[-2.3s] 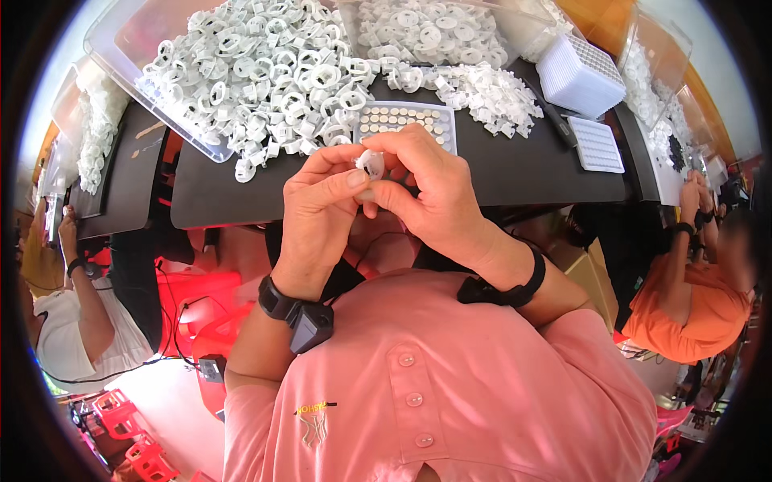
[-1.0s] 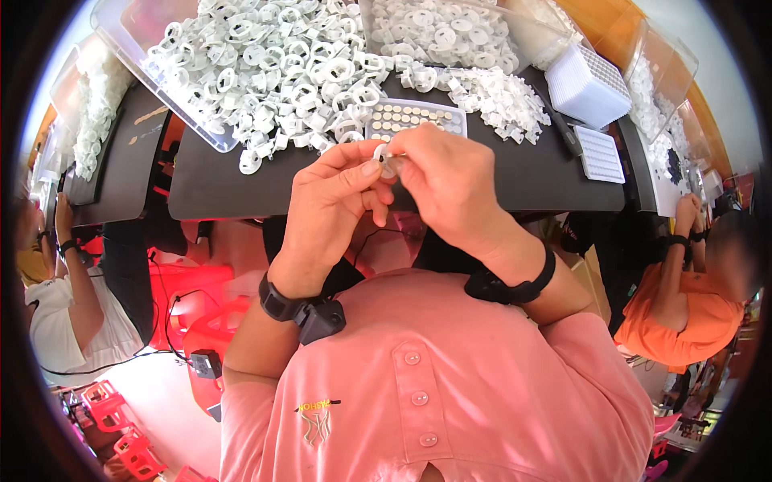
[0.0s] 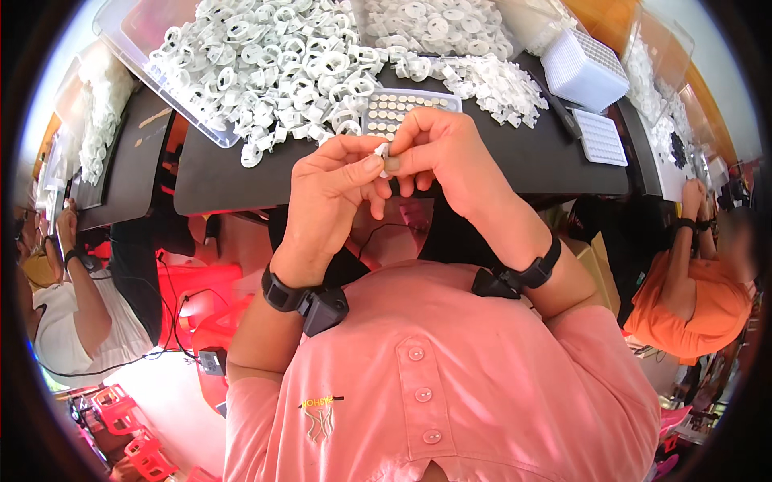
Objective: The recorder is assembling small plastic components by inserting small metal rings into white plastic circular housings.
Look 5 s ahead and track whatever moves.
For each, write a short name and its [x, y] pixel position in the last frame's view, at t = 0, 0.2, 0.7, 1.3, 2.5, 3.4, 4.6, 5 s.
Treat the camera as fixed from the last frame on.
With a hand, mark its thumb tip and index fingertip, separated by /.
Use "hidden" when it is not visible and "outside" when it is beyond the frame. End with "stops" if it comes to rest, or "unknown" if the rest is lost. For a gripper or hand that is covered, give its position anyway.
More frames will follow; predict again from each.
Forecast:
white round plastic housing: [385, 158] [378, 155] [366, 149] [366, 150] [375, 154] [372, 150] [363, 151] [364, 153]
left hand: [375, 155]/[383, 143] [365, 152]/[377, 141] [350, 147]/[369, 137] [349, 148]/[368, 138] [361, 152]/[377, 142] [361, 148]/[376, 135] [340, 148]/[362, 134] [342, 151]/[361, 136]
right hand: [389, 157]/[400, 152] [385, 160]/[394, 153] [373, 157]/[383, 152] [370, 166]/[380, 158] [380, 162]/[389, 154] [377, 166]/[388, 159] [460, 144]/[463, 137] [455, 145]/[456, 138]

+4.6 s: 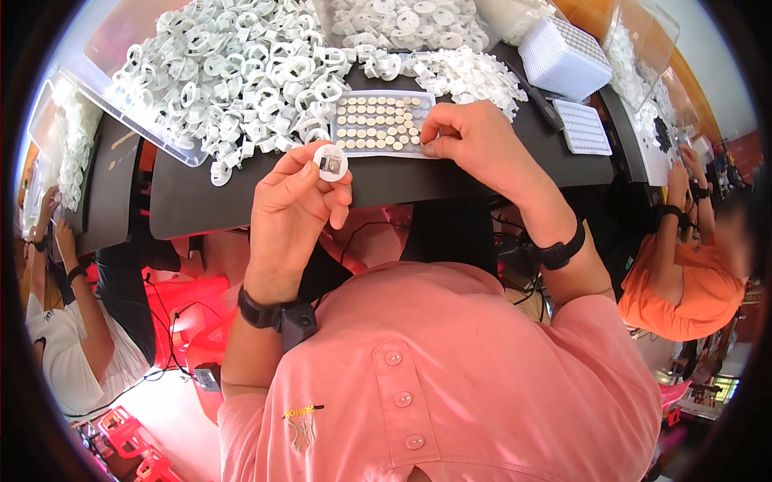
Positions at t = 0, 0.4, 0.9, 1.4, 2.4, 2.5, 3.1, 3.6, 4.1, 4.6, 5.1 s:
small silver metal disc: hidden [414, 140] [393, 142] [333, 160] stops
right hand: [434, 145]/[436, 137] [428, 145]/[429, 137] [391, 153]/[395, 134] [344, 171]/[348, 163] [349, 163]/[349, 155] [350, 164]/[350, 157] [350, 161]/[352, 157] stops

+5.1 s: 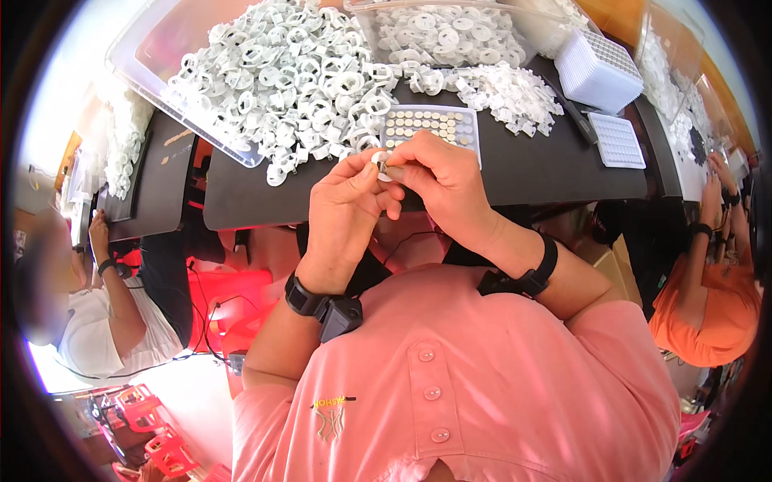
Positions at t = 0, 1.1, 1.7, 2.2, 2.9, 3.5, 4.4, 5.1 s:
white round plastic housing: [382, 165] [397, 161] [389, 160] [381, 156] [381, 156] [383, 160] [378, 159] [386, 159]
right hand: [401, 169]/[397, 164] [415, 166]/[412, 164] [407, 162]/[403, 160] [391, 152]/[393, 154] [391, 155]/[393, 156] [400, 160]/[397, 160] [400, 156]/[392, 156] [400, 162]/[400, 154]

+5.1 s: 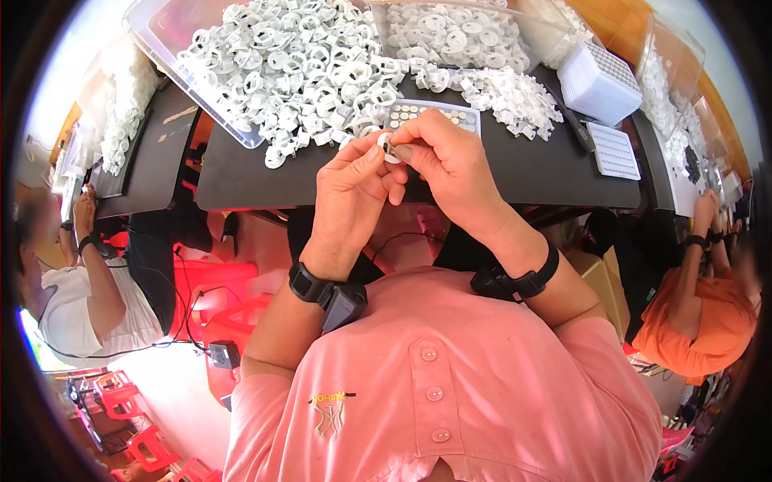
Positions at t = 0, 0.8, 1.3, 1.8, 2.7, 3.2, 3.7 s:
white round plastic housing: [388, 147] [389, 148] [390, 148] [391, 152] [388, 147] [396, 151] [403, 155]
left hand: [372, 145]/[388, 133] [375, 149]/[389, 136] [374, 146]/[387, 135] [376, 152]/[390, 138] [374, 150]/[387, 136] [393, 162]/[396, 138] [412, 167]/[409, 140]
right hand: [402, 152]/[403, 143] [407, 146]/[405, 142] [399, 144]/[398, 139] [392, 145]/[400, 143] [389, 143]/[396, 137] [407, 153]/[411, 148] [417, 155]/[421, 155]

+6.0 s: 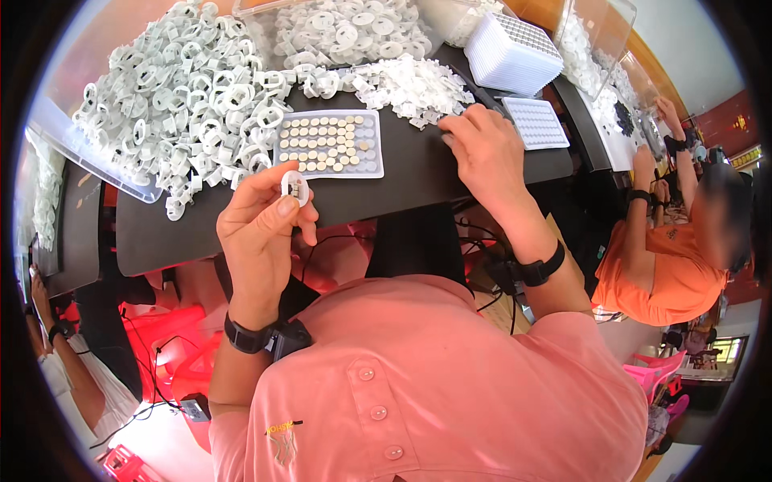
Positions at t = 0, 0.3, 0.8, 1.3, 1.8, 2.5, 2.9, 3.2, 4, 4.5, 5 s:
white round plastic housing: [294, 188] [296, 193] [296, 192] [291, 193] [282, 186] stops
small white plastic cover: hidden [414, 129] [414, 135] [415, 140] [420, 138] [405, 137] [280, 182] [282, 181] [279, 180] hidden hidden
left hand: [287, 199]/[291, 167] [286, 203]/[293, 167] [288, 203]/[294, 169] [280, 202]/[290, 169] [257, 189]/[287, 160] [258, 184]/[284, 157] [256, 183]/[279, 160] [254, 183]/[276, 160] [255, 187]/[274, 163] [260, 186]/[278, 167] [259, 181]/[285, 167]
right hand: [452, 139]/[448, 127] [437, 142]/[426, 135] [424, 144]/[423, 138] [428, 144]/[422, 137] [424, 136]/[421, 132] [412, 136]/[410, 131] [290, 179]/[285, 179] [283, 180]/[279, 183] [288, 186]/[289, 187] [285, 179]/[281, 172] [285, 184]/[271, 176]

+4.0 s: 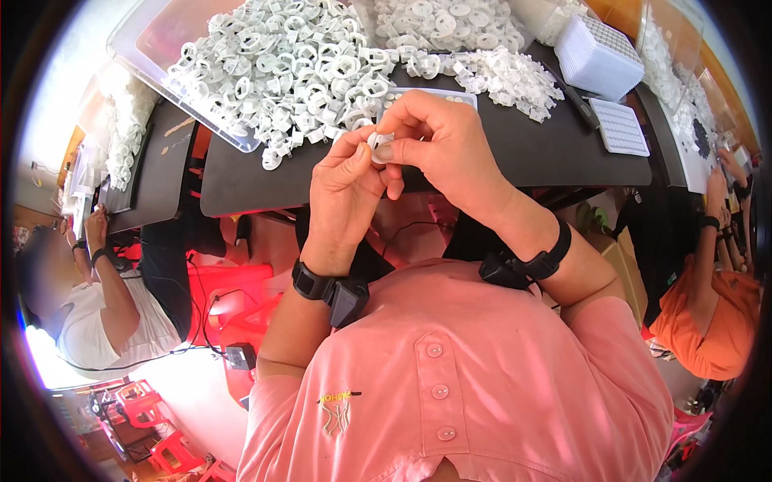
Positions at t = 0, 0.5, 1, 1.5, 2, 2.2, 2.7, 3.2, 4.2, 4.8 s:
white round plastic housing: [380, 148] [383, 148] [384, 147] [384, 145] [385, 150] [379, 146] [402, 149] hidden hidden hidden
left hand: [359, 144]/[378, 127] [363, 144]/[381, 131] [363, 139]/[388, 131] [363, 132]/[388, 132] [361, 133]/[388, 137] [353, 133]/[382, 136] [377, 148]/[400, 134] [254, 179]/[246, 166] [287, 158]/[269, 149] [277, 185]/[262, 170]
right hand: [390, 147]/[392, 147] [389, 140]/[386, 133] [388, 144]/[375, 136] [386, 148]/[380, 135] [394, 151]/[377, 134] [391, 152]/[374, 132] [400, 151]/[402, 143] [462, 118]/[459, 107] [498, 143]/[498, 135] [487, 147]/[489, 142]

